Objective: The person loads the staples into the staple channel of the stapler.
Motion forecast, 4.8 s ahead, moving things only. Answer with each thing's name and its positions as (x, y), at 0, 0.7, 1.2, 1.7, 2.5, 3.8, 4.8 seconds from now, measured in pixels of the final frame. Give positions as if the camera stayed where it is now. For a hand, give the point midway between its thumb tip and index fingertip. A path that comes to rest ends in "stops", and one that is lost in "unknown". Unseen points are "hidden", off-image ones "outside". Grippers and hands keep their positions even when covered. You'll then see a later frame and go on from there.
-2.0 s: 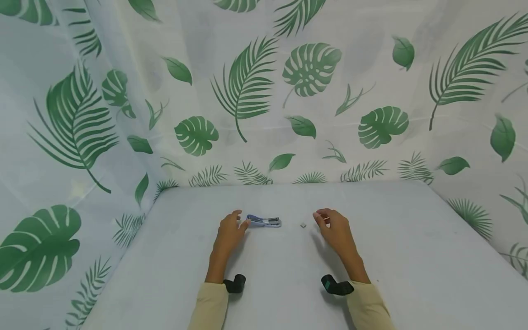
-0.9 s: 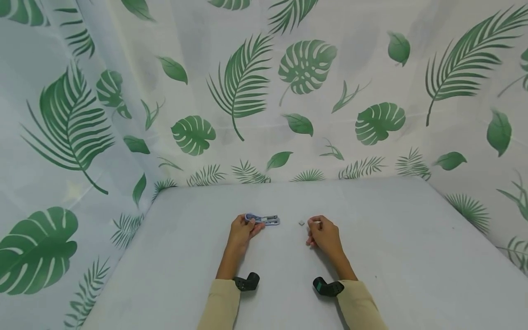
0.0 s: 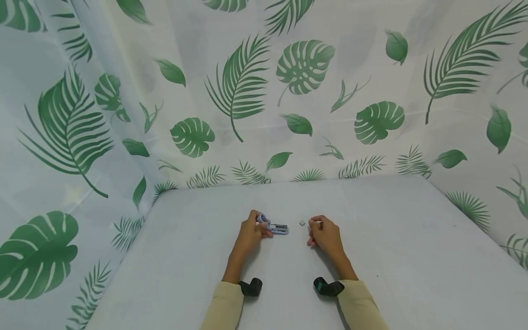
small silver staple strip: (302, 223) (302, 223) (302, 223) (301, 223) (301, 224) (296, 230) (295, 231)
right hand: (319, 221) (316, 223) (313, 224) (311, 223) (312, 224) (307, 227) (305, 229)

